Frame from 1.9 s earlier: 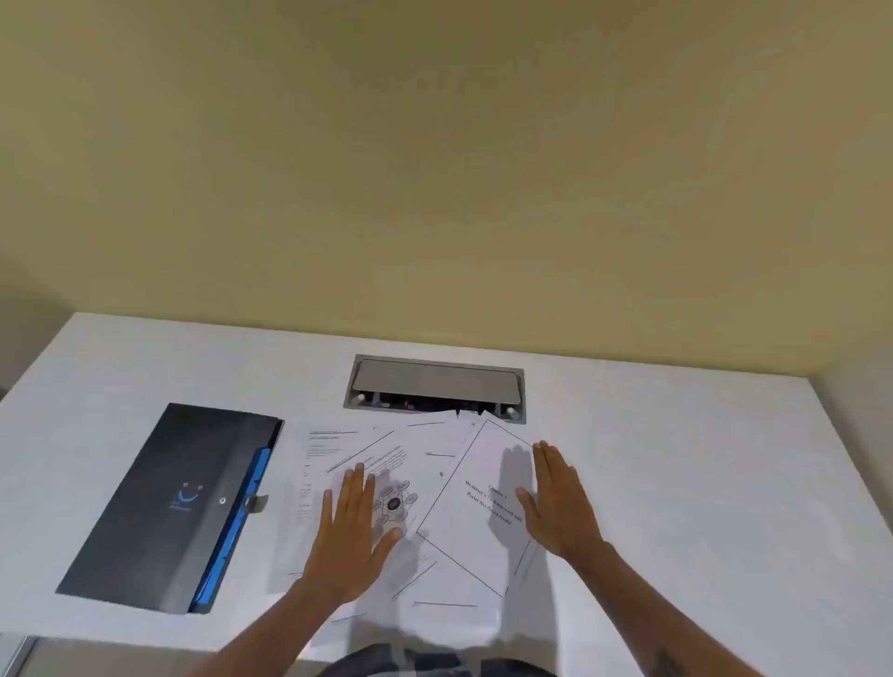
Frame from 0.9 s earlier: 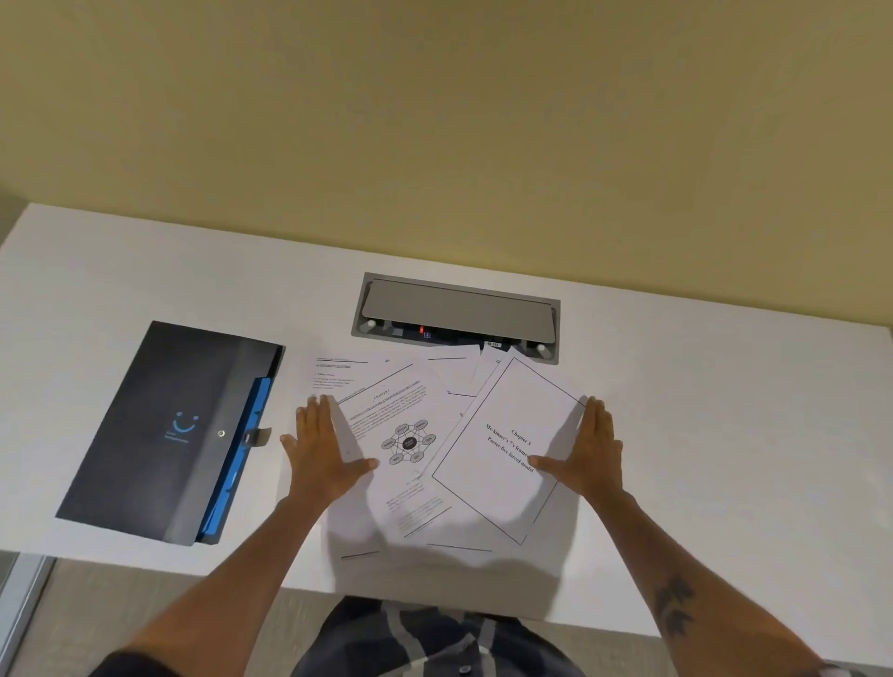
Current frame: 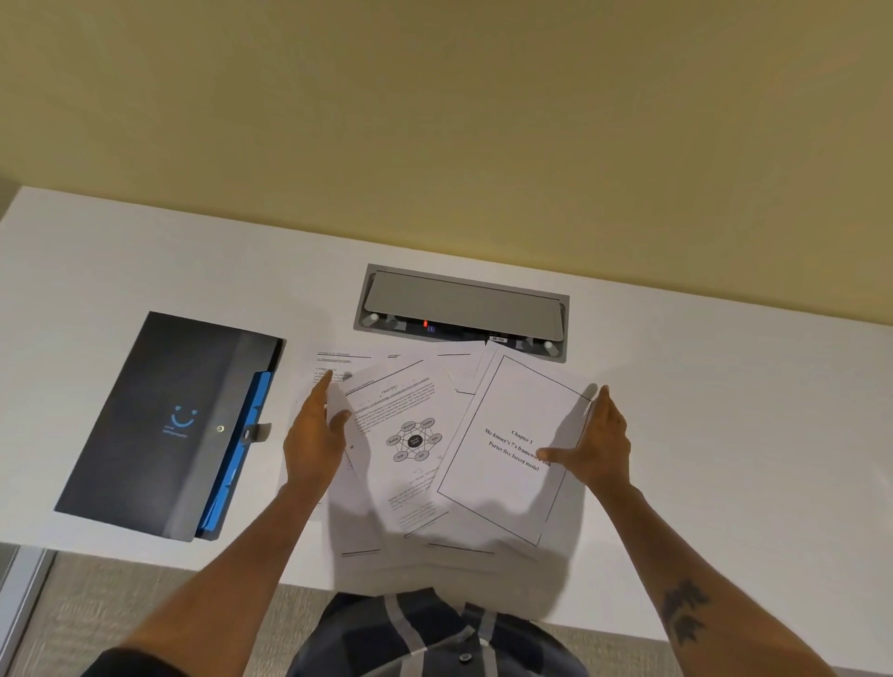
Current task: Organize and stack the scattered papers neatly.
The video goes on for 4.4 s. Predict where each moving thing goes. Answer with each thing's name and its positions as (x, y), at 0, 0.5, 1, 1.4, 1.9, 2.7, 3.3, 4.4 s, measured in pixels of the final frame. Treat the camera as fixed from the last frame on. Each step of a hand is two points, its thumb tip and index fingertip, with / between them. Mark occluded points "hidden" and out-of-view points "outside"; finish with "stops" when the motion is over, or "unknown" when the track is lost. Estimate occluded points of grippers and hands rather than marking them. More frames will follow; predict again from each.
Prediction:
paper stack with bordered title page: (518, 442) (517, 446) (518, 448) (517, 450) (461, 456) (392, 492) (392, 510) (427, 502)
sheet with circular diagram: (414, 441) (414, 441) (416, 446) (418, 447) (384, 455) hidden hidden hidden
sheet with bold heading: hidden hidden hidden hidden (554, 409) (530, 445) (533, 436) (536, 478)
left hand: (354, 410)/(330, 376) (344, 395)/(334, 386) (350, 415)/(330, 388) (362, 415)/(322, 388) (365, 419)/(364, 410) (344, 463)/(330, 443) (340, 484)/(326, 465) (379, 461)/(372, 434)
right hand: (535, 454)/(609, 392) (536, 450)/(602, 385) (535, 451)/(598, 391) (550, 437)/(602, 397) (504, 428)/(508, 408) (530, 429)/(553, 396) (538, 453)/(586, 388) (554, 443)/(548, 449)

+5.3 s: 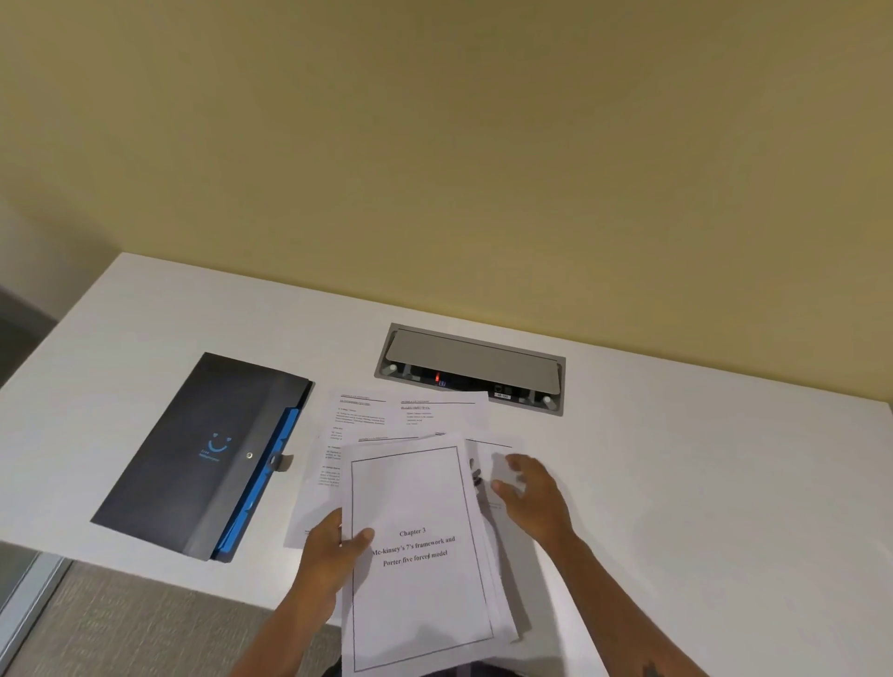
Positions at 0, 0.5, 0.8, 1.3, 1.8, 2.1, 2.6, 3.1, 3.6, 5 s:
paper stack with bordered title page: (417, 550) (401, 550) (401, 541) (409, 528) (408, 547) (369, 558) (350, 570) (355, 558) (358, 558) (382, 506)
printed text sheet: (444, 417) (444, 417) (444, 417) (444, 417) (444, 417) (444, 417) (435, 463) (437, 456) (434, 460) (495, 479)
left hand: (371, 535)/(367, 511) (352, 539)/(343, 527) (353, 530)/(346, 512) (364, 512)/(359, 489) (363, 524)/(362, 516) (317, 549)/(314, 538) (293, 566)/(287, 559) (299, 555)/(295, 548) (301, 554)/(295, 548) (331, 502)/(333, 490)
right hand: (494, 481)/(504, 460) (482, 513)/(512, 441) (502, 504)/(517, 472) (527, 480)/(515, 475) (450, 505)/(439, 496) (445, 482)/(452, 463) (458, 451)/(474, 386) (458, 441)/(496, 384) (453, 440)/(492, 379) (545, 430)/(542, 438)

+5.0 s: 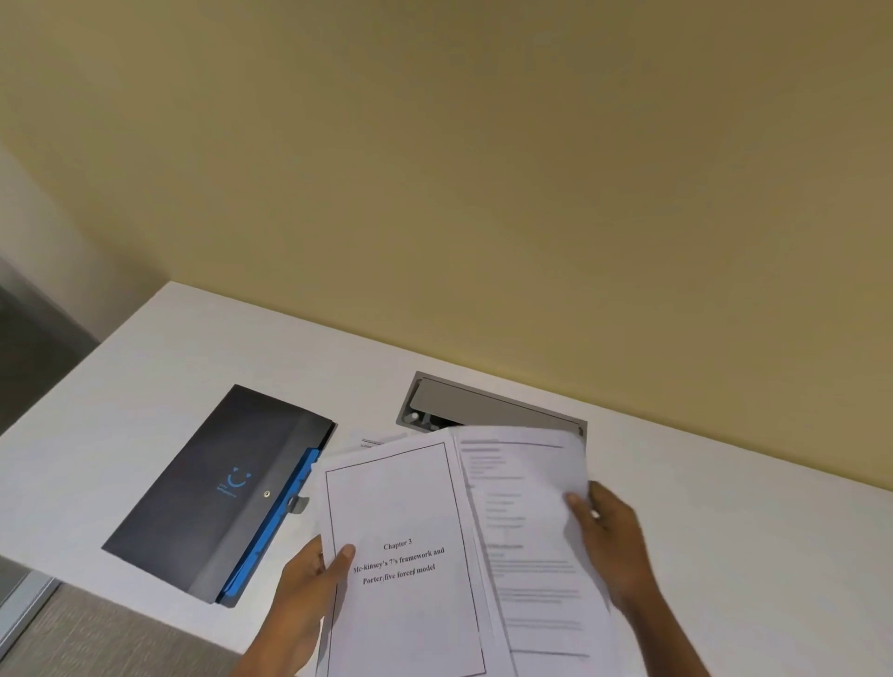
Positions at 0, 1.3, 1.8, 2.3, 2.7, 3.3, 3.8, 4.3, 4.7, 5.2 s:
paper stack with bordered title page: (399, 564) (363, 615) (372, 599) (386, 577) (381, 587) (315, 607) (295, 603) (347, 582) (419, 570) (461, 581)
sheet with printed table: hidden (460, 545) (480, 546) (492, 544) hidden hidden hidden hidden hidden hidden
printed text sheet: (366, 442) (366, 442) (366, 442) (366, 442) (366, 442) (357, 486) (343, 493) (425, 524) (529, 579) hidden
left hand: (348, 554)/(351, 541) (309, 612)/(302, 604) (315, 596)/(312, 586) (332, 567)/(331, 558) (329, 579)/(325, 579) (264, 620)/(255, 604) (240, 618)/(232, 600) (295, 589)/(288, 568) (364, 562)/(367, 551) (402, 565)/(404, 545)
right hand: (571, 499)/(567, 508) (469, 547)/(497, 465) (497, 557)/(519, 518) (509, 538)/(498, 532) (433, 557)/(424, 547) (396, 499)/(434, 442) (392, 519)/(429, 457) (474, 519)/(472, 509) (506, 541)/(491, 524) (547, 528)/(510, 544)

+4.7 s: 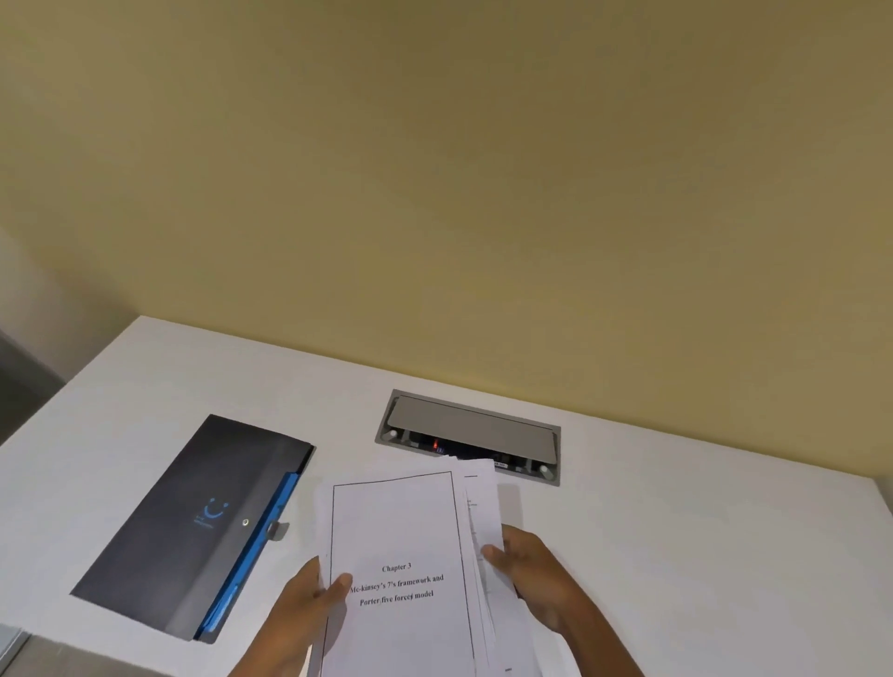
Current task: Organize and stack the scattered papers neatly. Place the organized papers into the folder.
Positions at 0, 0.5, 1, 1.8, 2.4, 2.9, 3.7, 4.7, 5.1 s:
black and blue folder: (198, 521) (198, 521) (198, 521) (198, 521) (195, 516) (196, 512) (369, 533) (410, 527) (419, 539)
paper stack with bordered title page: (400, 582) (443, 589) (465, 530) (458, 546) (485, 585) (489, 584) (475, 507) (426, 515) (454, 528)
left hand: (346, 579)/(348, 568) (383, 579)/(385, 559) (411, 530)/(414, 510) (406, 544)/(404, 522) (246, 574)/(224, 547) (226, 563)/(226, 511) (363, 547)/(355, 510) (408, 555)/(404, 521) (445, 570)/(430, 534)
right hand: (485, 545)/(470, 530) (522, 528)/(489, 548) (512, 548)/(512, 526) (492, 571)/(499, 546) (514, 607)/(520, 607) (522, 609)/(531, 611) (521, 516)/(519, 504) (414, 538)/(426, 513) (447, 537)/(460, 518)

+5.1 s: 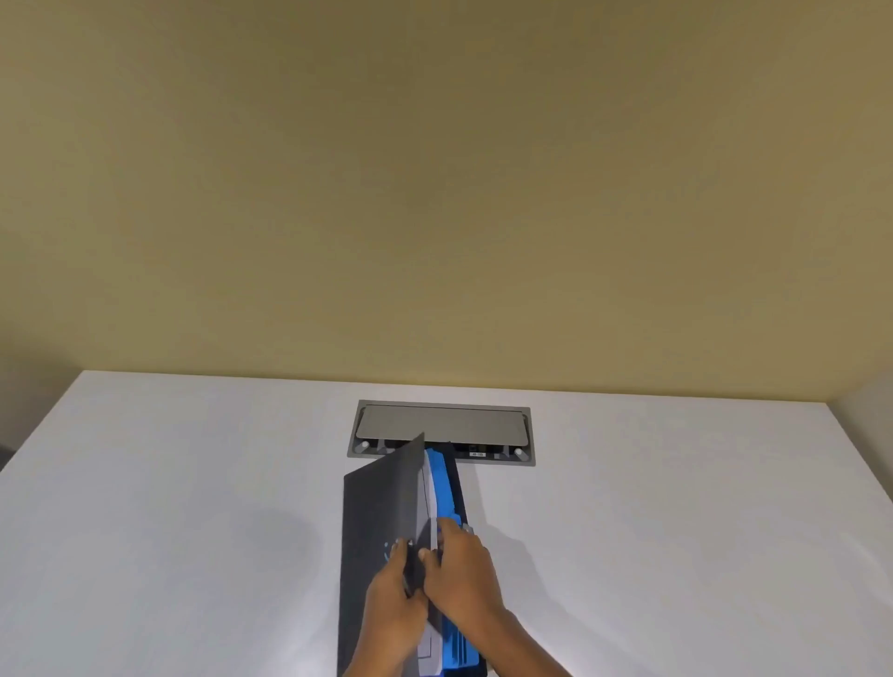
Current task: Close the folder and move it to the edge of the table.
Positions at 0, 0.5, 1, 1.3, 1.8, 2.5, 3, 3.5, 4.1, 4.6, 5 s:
black and blue folder: (398, 547) (407, 571) (399, 568) (393, 566) (389, 566) stops
left hand: (425, 574)/(407, 540) (460, 611)/(426, 549) (412, 621)/(376, 560) (404, 628)/(372, 565) (403, 630)/(370, 565) (381, 607)/(355, 558) (358, 620)/(341, 578) (385, 628)/(370, 572) (383, 630)/(370, 572) (384, 632)/(369, 575) (345, 594)/(348, 563)
right hand: (422, 541)/(434, 519) (501, 578)/(497, 567) (458, 558)/(456, 554) (455, 559)/(458, 555) (455, 554)/(460, 551) (451, 552)/(459, 550) (459, 564)/(459, 542) (456, 559)/(460, 560) (449, 551)/(455, 546) (443, 551)/(450, 544) (469, 557)/(470, 555)

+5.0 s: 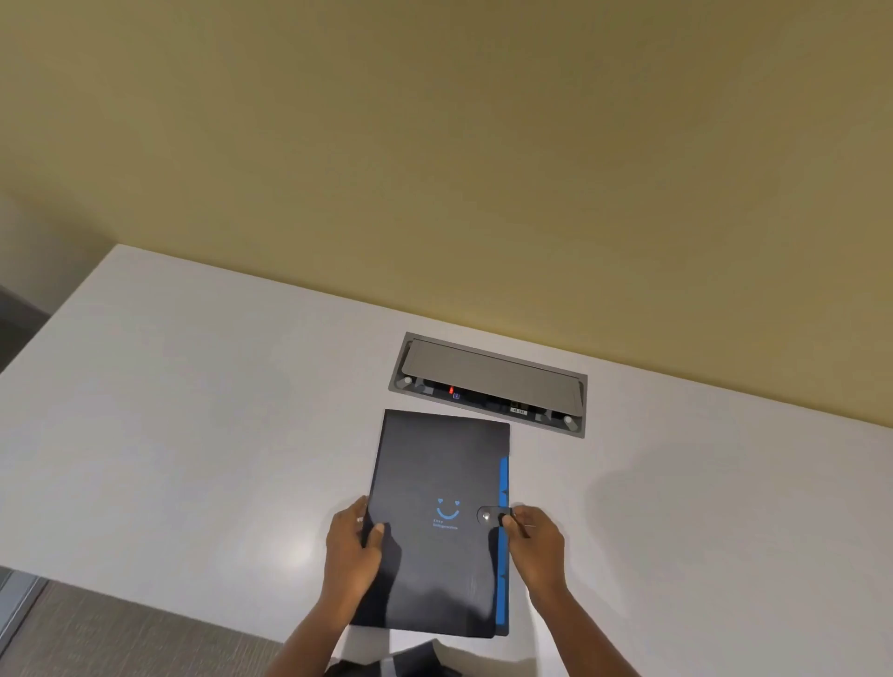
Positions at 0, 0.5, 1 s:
black and blue folder: (435, 519) (361, 513) (300, 403)
left hand: (378, 530)/(385, 501) (295, 503)/(290, 494) (240, 384)/(242, 379)
right hand: (508, 520)/(509, 518) (443, 511)/(434, 516) (361, 406)/(359, 413)

